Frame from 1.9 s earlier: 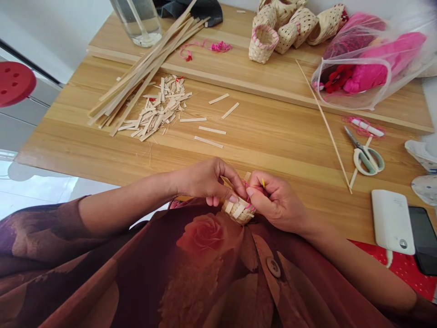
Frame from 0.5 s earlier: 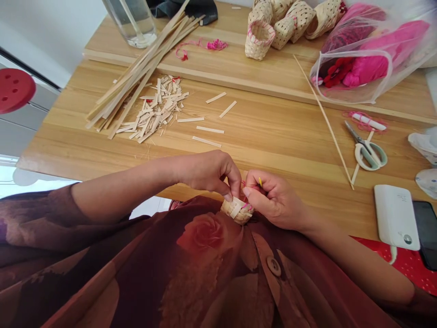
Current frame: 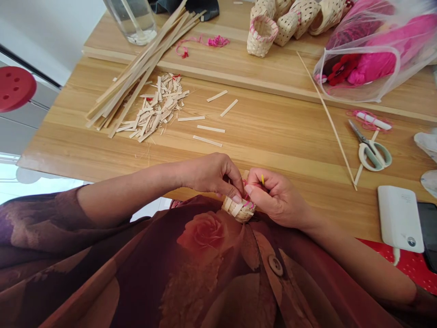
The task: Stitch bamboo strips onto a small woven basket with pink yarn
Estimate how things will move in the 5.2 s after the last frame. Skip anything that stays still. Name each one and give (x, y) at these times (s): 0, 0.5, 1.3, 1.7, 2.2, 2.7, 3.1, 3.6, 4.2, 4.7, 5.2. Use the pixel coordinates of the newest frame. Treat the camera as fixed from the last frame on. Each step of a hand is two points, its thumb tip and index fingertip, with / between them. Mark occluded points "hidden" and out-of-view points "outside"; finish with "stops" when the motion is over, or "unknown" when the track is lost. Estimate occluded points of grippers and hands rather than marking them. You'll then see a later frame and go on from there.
small woven bamboo basket with unfinished rim: (239, 208) (239, 207) (259, 140) (234, 128) (236, 143) (225, 110) (253, 116) (249, 119) (238, 112) (249, 122) (246, 122)
yellow needle threaded with pink yarn: (263, 180) (262, 178) (240, 175) (285, 166) hidden (349, 173) (253, 154) (244, 129) (248, 136) (253, 151) (257, 156)
left hand: (242, 203)/(245, 202) (241, 199)/(242, 201) (257, 149)/(254, 148) (235, 141)/(235, 145) (232, 159)/(238, 158) (221, 106)/(216, 111) (243, 117)/(234, 118) (245, 123)/(237, 127) (241, 132)/(238, 131) (236, 165)/(253, 153) (231, 165)/(248, 153)
right hand: (244, 189)/(258, 196) (246, 184)/(256, 193) (250, 164)/(243, 170) (293, 143)/(285, 127) unknown

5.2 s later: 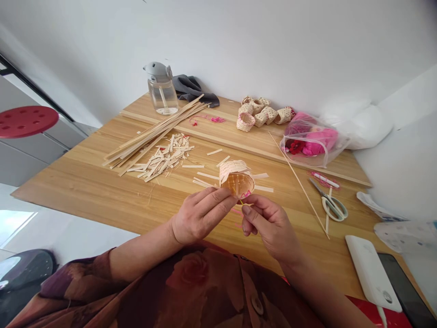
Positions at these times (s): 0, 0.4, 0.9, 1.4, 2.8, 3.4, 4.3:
small woven bamboo basket with unfinished rim: (237, 179) (239, 182) (237, 184) (236, 198) (241, 208) (243, 213) (235, 242)
yellow needle threaded with pink yarn: (244, 204) (242, 205) (238, 201) hidden hidden hidden (256, 208)
left hand: (226, 209)/(238, 201) (227, 213)/(239, 205) (229, 212)/(239, 204) (235, 222)/(241, 218) (242, 238)/(239, 238) (245, 244)/(242, 245) (241, 234)/(237, 231)
right hand: (244, 206)/(237, 205) (243, 209)/(239, 206) (242, 207)/(241, 205) (244, 206)/(237, 203) (245, 219)/(248, 230) (251, 221)/(250, 228) (246, 213)/(260, 210)

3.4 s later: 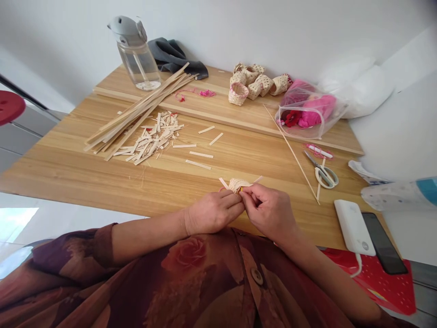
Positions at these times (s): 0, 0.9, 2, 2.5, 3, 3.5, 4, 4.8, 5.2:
small woven bamboo basket with unfinished rim: (238, 187) (230, 212) (231, 179) (230, 179) (230, 196) (229, 219) stops
yellow needle threaded with pink yarn: hidden (251, 181) (242, 194) (244, 194) (298, 164) (285, 149) (273, 145) (243, 188) (244, 192)
left hand: (241, 214)/(238, 216) (236, 205)/(232, 203) (232, 172)/(225, 174) (233, 173)/(225, 174) (235, 189)/(228, 189) (234, 210)/(231, 210) (234, 211)/(231, 206) (236, 211)/(234, 209) (237, 212)/(233, 210)
right hand: (246, 192)/(245, 199) (241, 186)/(255, 183) (236, 191)/(234, 191) (240, 186)/(240, 185) (269, 173)/(263, 173) (269, 152)/(291, 155) (256, 144)/(271, 152) (236, 203)/(240, 204) (237, 205)/(253, 199)

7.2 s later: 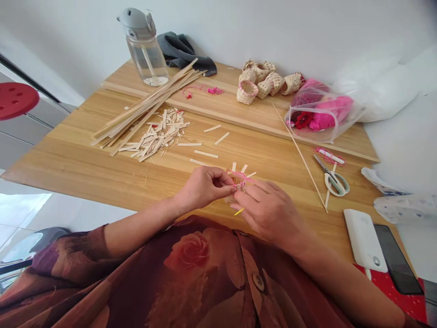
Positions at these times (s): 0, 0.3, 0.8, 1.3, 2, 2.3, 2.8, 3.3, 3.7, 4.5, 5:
small woven bamboo basket with unfinished rim: (236, 183) (229, 187) (227, 169) (230, 169) (224, 166) (225, 165) (226, 167) (227, 178) (229, 182) (228, 211) (224, 212)
yellow needle threaded with pink yarn: (238, 212) (312, 153) (263, 218) (228, 180) (231, 185) (232, 184) (230, 178) hidden hidden (310, 145) (233, 220)
left hand: (239, 190)/(232, 192) (227, 198)/(227, 201) (226, 169)/(218, 171) (228, 173)/(220, 171) (224, 181)/(224, 180) (222, 184)/(227, 180) (219, 189)/(227, 183) (228, 204)/(233, 202) (232, 206)/(237, 204) (236, 204)/(234, 201) (232, 202)/(231, 197)
right hand: (239, 203)/(238, 199) (299, 161)/(281, 151) (266, 229)/(235, 219) (226, 187)/(220, 194) (230, 190)/(222, 194) (231, 190)/(227, 198) (248, 189)/(243, 182) (230, 185)/(227, 184) (235, 189)/(233, 188) (321, 128)/(302, 151) (232, 216)/(226, 213)

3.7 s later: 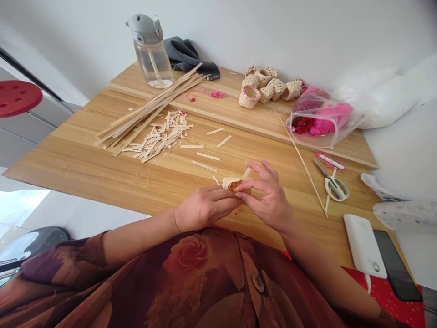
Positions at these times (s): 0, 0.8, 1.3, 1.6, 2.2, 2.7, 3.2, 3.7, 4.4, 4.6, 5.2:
small woven bamboo basket with unfinished rim: (232, 185) (230, 214) (226, 215) (227, 222) (229, 227) (230, 230) (228, 226) (230, 229) stops
yellow needle threaded with pink yarn: hidden (316, 152) (235, 223) (242, 214) (262, 174) (265, 141) (263, 152) (243, 204) (241, 198) stops
left hand: (235, 209)/(240, 207) (239, 207)/(236, 204) (234, 205)/(233, 200) (233, 211)/(233, 207) (238, 222)/(237, 219) (239, 228)/(234, 224) (236, 222)/(231, 221) (237, 224)/(235, 221) (233, 226)/(230, 218) (231, 226)/(229, 218) (231, 222)/(228, 221)
right hand: (237, 192)/(236, 191) (327, 136)/(307, 158) (235, 219)/(228, 216) (233, 224)/(235, 227) (244, 183)/(267, 181) (237, 139)/(258, 156) (246, 167)/(259, 162) (237, 217)/(239, 214) (232, 207)/(238, 215) stops

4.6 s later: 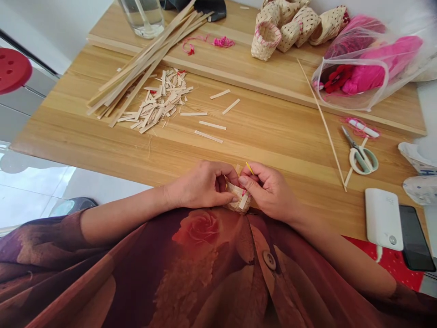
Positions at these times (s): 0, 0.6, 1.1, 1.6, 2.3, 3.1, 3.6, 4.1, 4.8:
small woven bamboo basket with unfinished rim: (238, 200) (236, 201) (236, 201) (233, 203) (233, 201) (240, 149) (232, 159) (226, 133) (238, 135)
yellow needle threaded with pink yarn: (250, 169) (251, 170) (250, 171) (244, 184) (247, 170) (236, 177) hidden hidden (234, 148)
left hand: (237, 198)/(236, 190) (237, 193)/(235, 193) (237, 202)/(234, 192) (230, 205)/(230, 201) (232, 201)/(231, 197) (243, 163)/(237, 162) (234, 173)/(231, 177) (227, 141)/(220, 144) (229, 144)/(218, 142)
right hand: (239, 177)/(246, 187) (238, 180)/(245, 189) (238, 180)/(246, 190) (234, 193)/(238, 201) (234, 185)/(240, 192) (243, 169)/(244, 178) (269, 146)/(254, 143) unknown

